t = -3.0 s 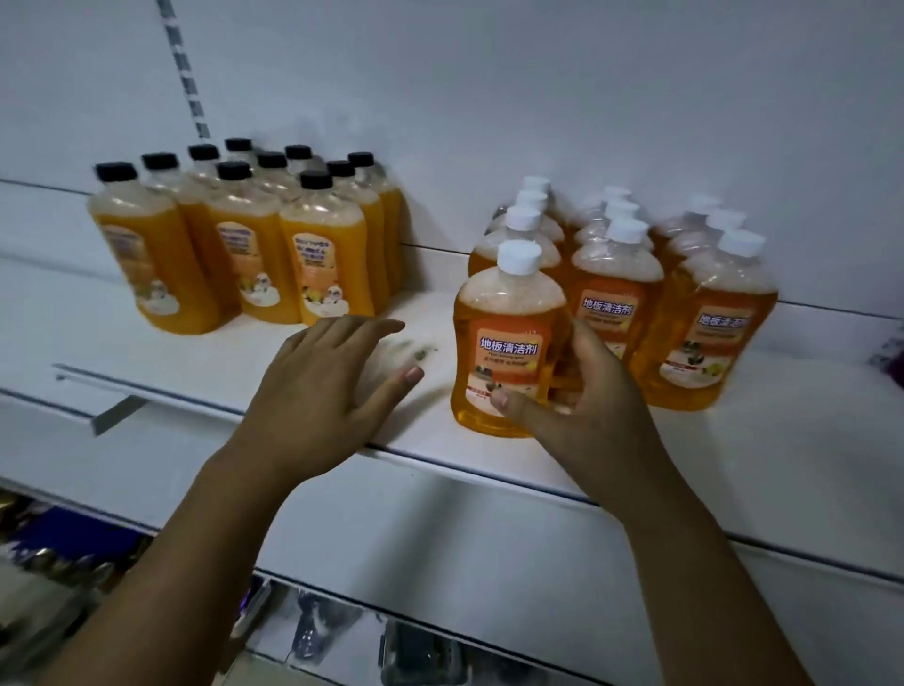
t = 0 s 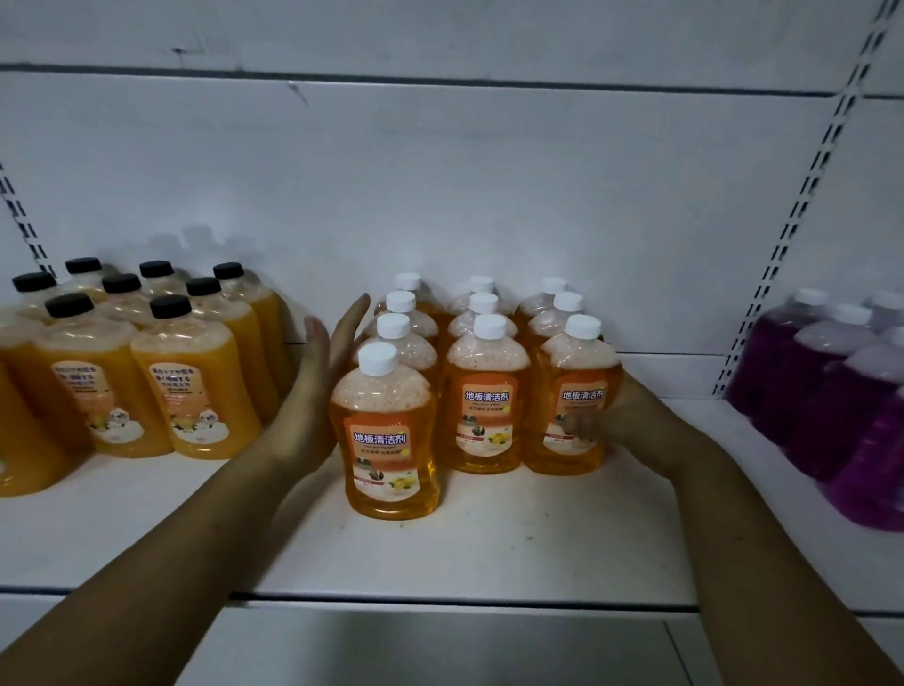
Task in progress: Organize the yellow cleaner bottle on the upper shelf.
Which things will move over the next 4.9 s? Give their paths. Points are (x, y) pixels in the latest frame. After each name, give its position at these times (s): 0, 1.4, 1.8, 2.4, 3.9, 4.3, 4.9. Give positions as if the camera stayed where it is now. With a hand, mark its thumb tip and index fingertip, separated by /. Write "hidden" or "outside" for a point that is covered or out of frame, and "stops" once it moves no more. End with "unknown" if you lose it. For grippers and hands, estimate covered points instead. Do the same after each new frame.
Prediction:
left hand: (320, 357)/(375, 303) (359, 325)/(397, 326) unknown
right hand: (565, 427)/(553, 355) (633, 326)/(555, 331) unknown

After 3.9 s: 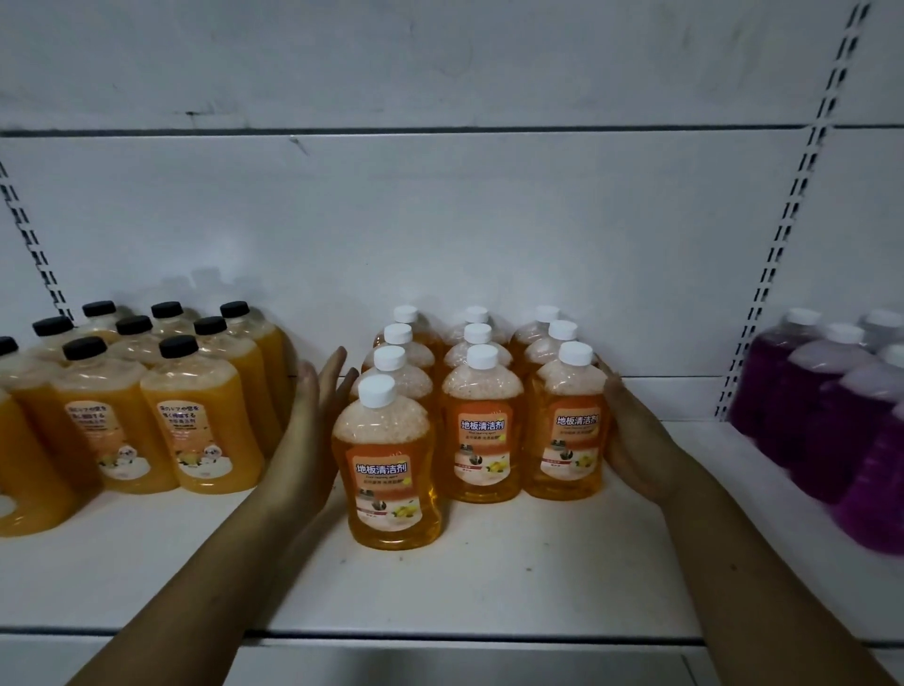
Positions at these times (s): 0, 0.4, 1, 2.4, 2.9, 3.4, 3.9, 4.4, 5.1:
amber floor cleaner bottle with white cap: (568, 423) (566, 424) (567, 425) hidden hidden hidden hidden hidden (381, 439)
yellow cleaner bottle with black cap: (21, 460) (21, 460) (21, 460) (21, 460) (21, 460) (20, 451) (49, 451) (63, 452) (65, 442)
yellow cleaner bottle with black cap: (201, 417) (201, 417) (201, 417) (201, 417) (201, 417) (175, 417) (191, 417) (191, 415) (118, 420)
left hand: (307, 358)/(349, 342) (335, 368)/(381, 365) (339, 370)/(384, 370) (25, 645)/outside outside outside/(22, 331) outside/(61, 349) outside/(60, 428) (10, 506)/(51, 407)
right hand: (585, 386)/(553, 357) (589, 384)/(548, 364) (576, 389)/(552, 368) (85, 639)/(126, 450) (37, 409)/(126, 310) (214, 335)/(229, 327) (247, 359)/(237, 367) (184, 490)/(228, 401) (150, 495)/(214, 402)

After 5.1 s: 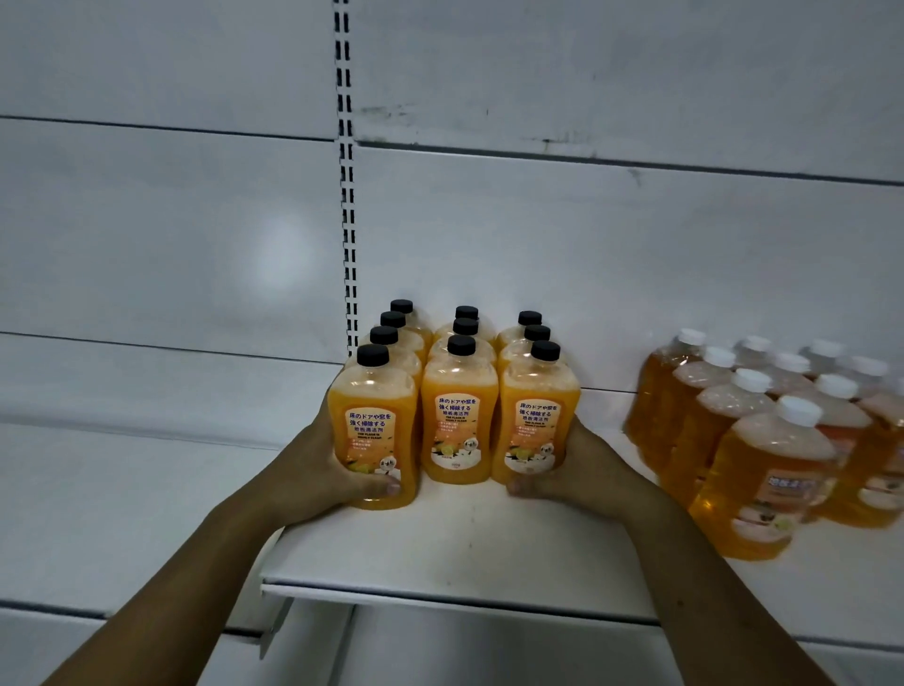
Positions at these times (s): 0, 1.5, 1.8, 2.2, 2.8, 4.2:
left hand: (401, 484)/(380, 394) (403, 487)/(380, 396) (397, 495)/(384, 401) (403, 482)/(396, 414) (405, 498)/(399, 425) (406, 452)/(383, 329)
right hand: (507, 486)/(522, 403) (441, 441)/(446, 342) (524, 426)/(595, 349) (520, 472)/(526, 418) (518, 478)/(532, 416) (518, 449)/(549, 343)

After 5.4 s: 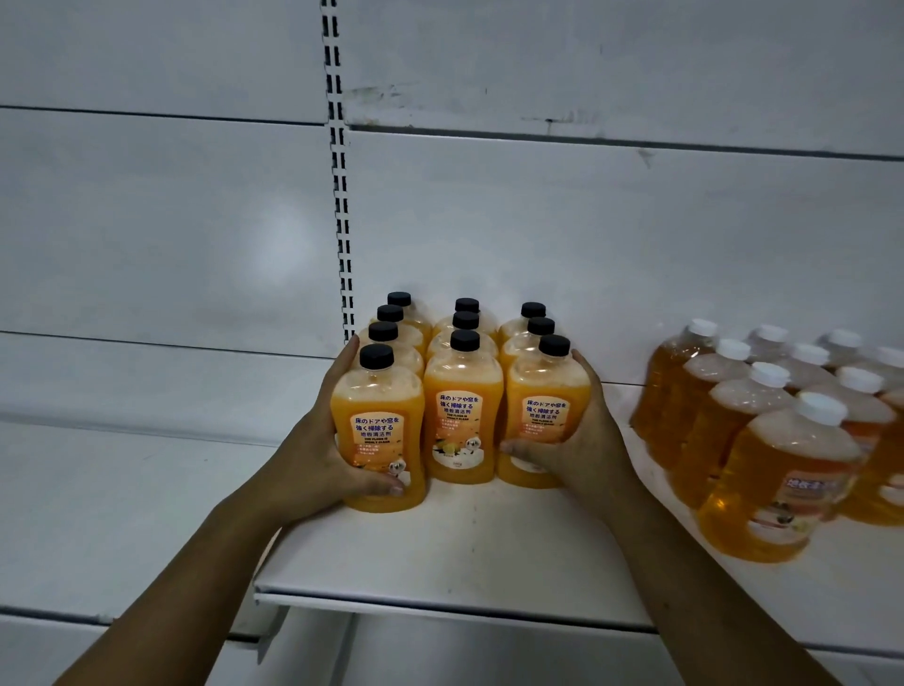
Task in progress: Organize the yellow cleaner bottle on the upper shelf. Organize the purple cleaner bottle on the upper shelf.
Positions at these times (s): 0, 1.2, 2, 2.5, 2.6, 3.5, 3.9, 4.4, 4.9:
left hand: (403, 491)/(363, 345) (395, 500)/(336, 355) (352, 492)/(299, 387) outside/(480, 683) outside unknown
right hand: (498, 452)/(560, 352) (512, 453)/(563, 355) (532, 479)/(558, 403) outside outside unknown

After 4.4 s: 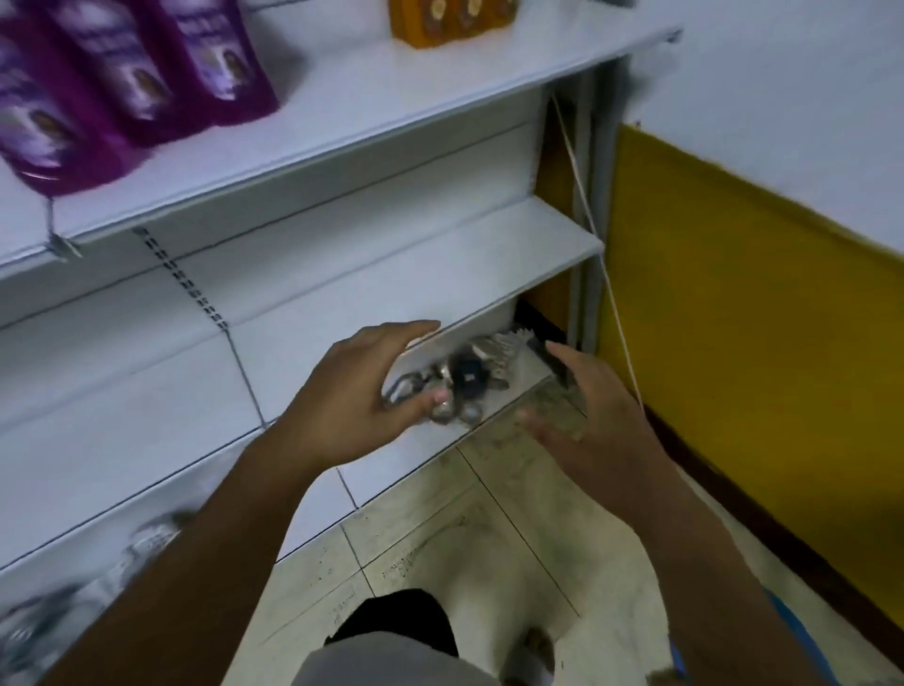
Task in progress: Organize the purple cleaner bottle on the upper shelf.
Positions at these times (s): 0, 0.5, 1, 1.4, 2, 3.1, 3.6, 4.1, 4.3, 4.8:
purple floor cleaner bottle: (49, 106) (49, 106) (3, 94) (12, 116) (18, 114) (43, 127) (32, 116) (28, 114) (31, 115) (21, 98)
left hand: (445, 388)/(437, 319) (198, 183)/(157, 135) (55, 74)/outside (83, 143)/outside (87, 132)/outside (79, 158)/(16, 74) (76, 143)/(37, 70) (75, 145)/(37, 73) (81, 144)/(27, 68) (63, 108)/(34, 88)
right hand: (520, 406)/(545, 338) (319, 156)/(312, 78) (174, 3)/outside (221, 90)/outside (215, 89)/outside (232, 115)/(211, 66) (239, 121)/(217, 73) (239, 123)/(217, 64) (240, 125)/(217, 64) (246, 128)/(220, 69)

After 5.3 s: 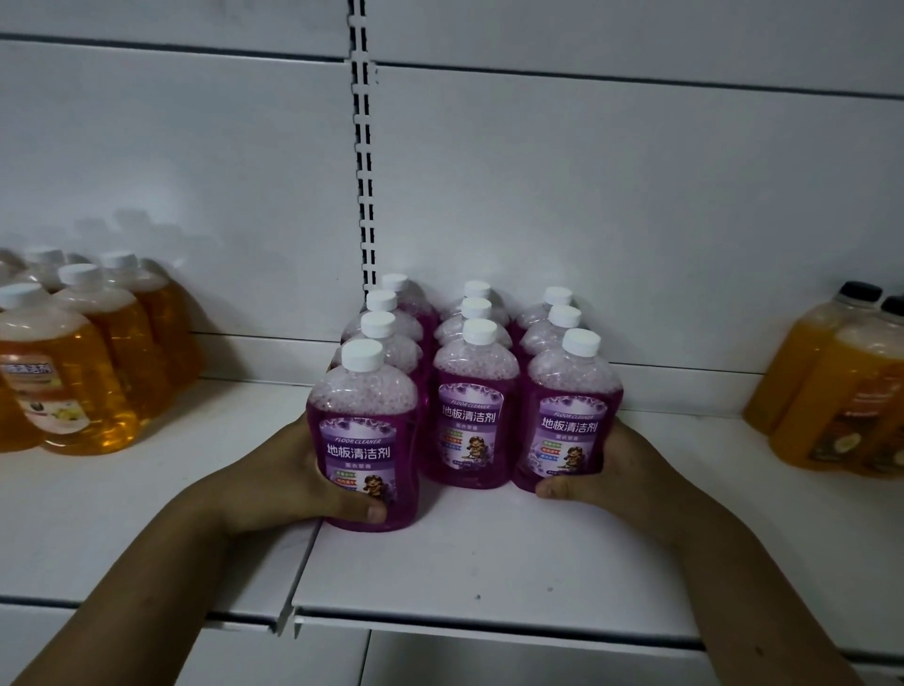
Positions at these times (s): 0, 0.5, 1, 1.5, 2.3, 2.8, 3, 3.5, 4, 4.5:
left hand: (383, 521)/(384, 409) (370, 509)/(373, 391) (373, 499)/(369, 387) (378, 500)/(371, 388) (373, 519)/(383, 407) (385, 523)/(317, 311) (395, 511)/(362, 318) (391, 504)/(362, 342) (386, 512)/(361, 351) (348, 476)/(287, 340)
right hand: (542, 499)/(548, 417) (552, 450)/(597, 337) (484, 407)/(442, 324) (489, 414)/(452, 317) (545, 505)/(564, 406) (541, 472)/(617, 319) (519, 474)/(563, 322) (522, 474)/(572, 333) (541, 480)/(592, 334) (574, 471)/(630, 348)

